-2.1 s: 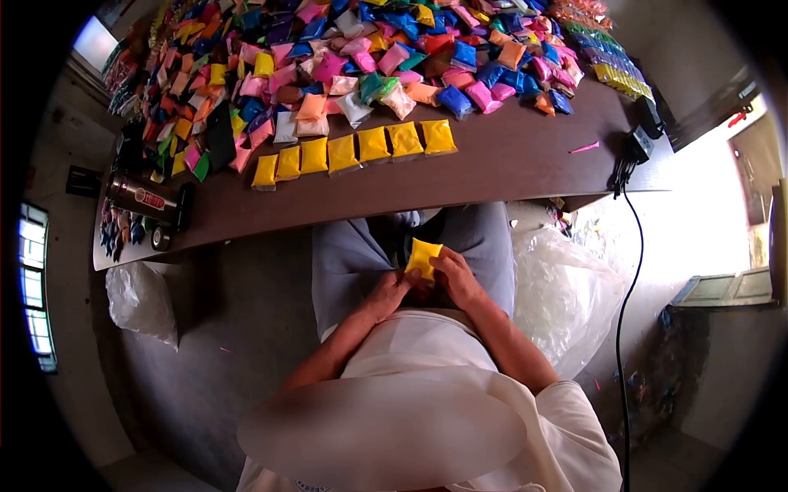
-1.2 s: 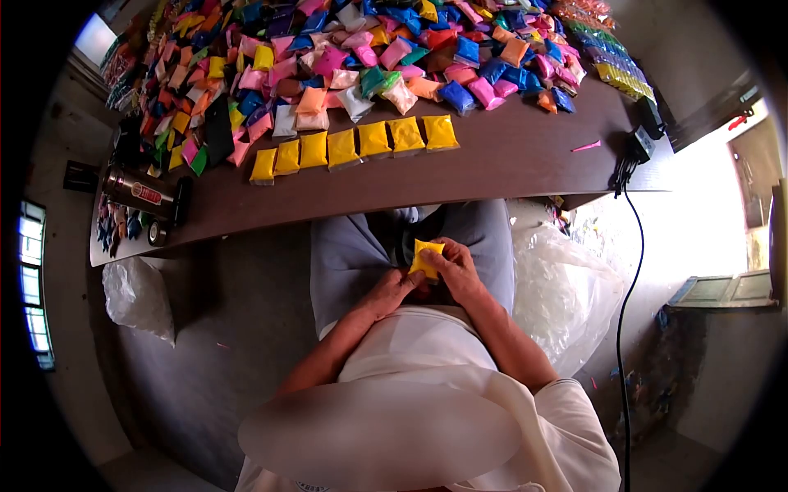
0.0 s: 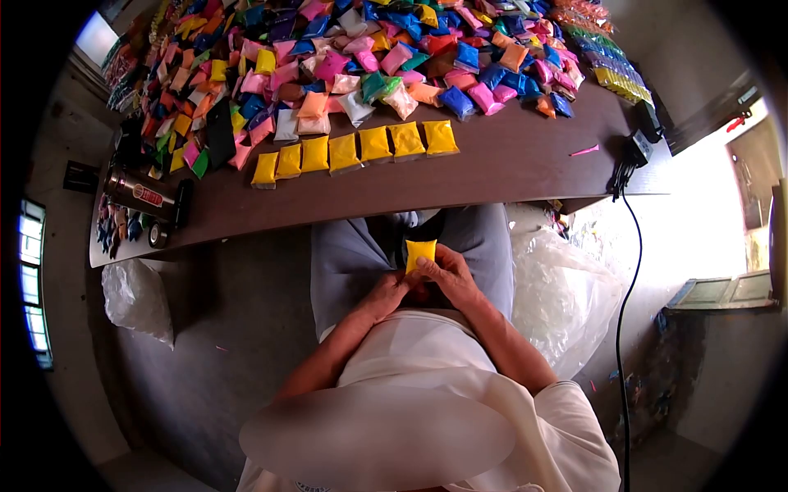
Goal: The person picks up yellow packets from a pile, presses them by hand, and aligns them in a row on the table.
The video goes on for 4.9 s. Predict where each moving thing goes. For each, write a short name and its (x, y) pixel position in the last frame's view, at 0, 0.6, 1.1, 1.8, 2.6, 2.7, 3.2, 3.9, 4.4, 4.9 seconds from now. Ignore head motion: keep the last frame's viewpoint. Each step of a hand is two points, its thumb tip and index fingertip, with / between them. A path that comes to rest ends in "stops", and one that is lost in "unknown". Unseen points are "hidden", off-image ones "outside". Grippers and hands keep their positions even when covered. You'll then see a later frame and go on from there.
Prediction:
yellow packet: (421, 257) (422, 256) (428, 261) (422, 260) (421, 258) (420, 259) (423, 260) (421, 257) (429, 257) (504, 209)
right hand: (423, 259)/(414, 260) (428, 251)/(421, 250) (427, 255)/(423, 255) (418, 262)/(417, 270) (423, 258)/(418, 261) (420, 261)/(417, 263) (422, 265)/(419, 263) (427, 258)/(419, 258) (430, 255)/(424, 254) (513, 200)/(480, 187)

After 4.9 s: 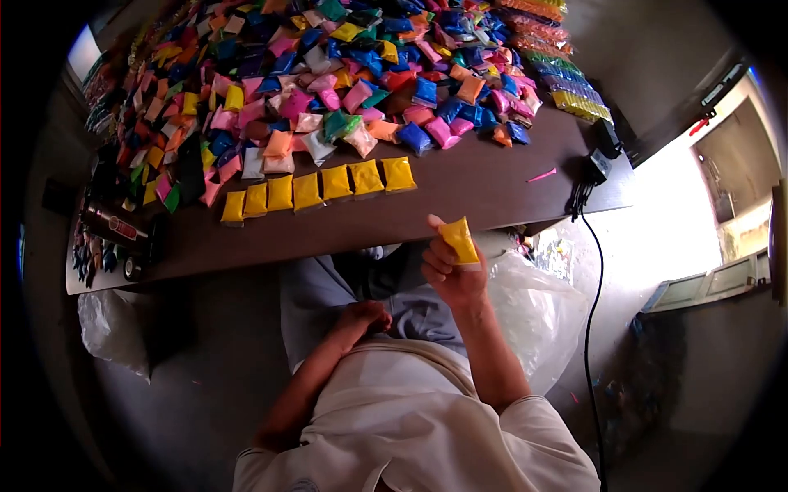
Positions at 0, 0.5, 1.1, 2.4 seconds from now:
yellow packet: (459, 241) (475, 226) (464, 180) (429, 166)
right hand: (468, 232)/(435, 222) (481, 212)/(450, 203) (466, 166)/(452, 168) (439, 169)/(440, 165)

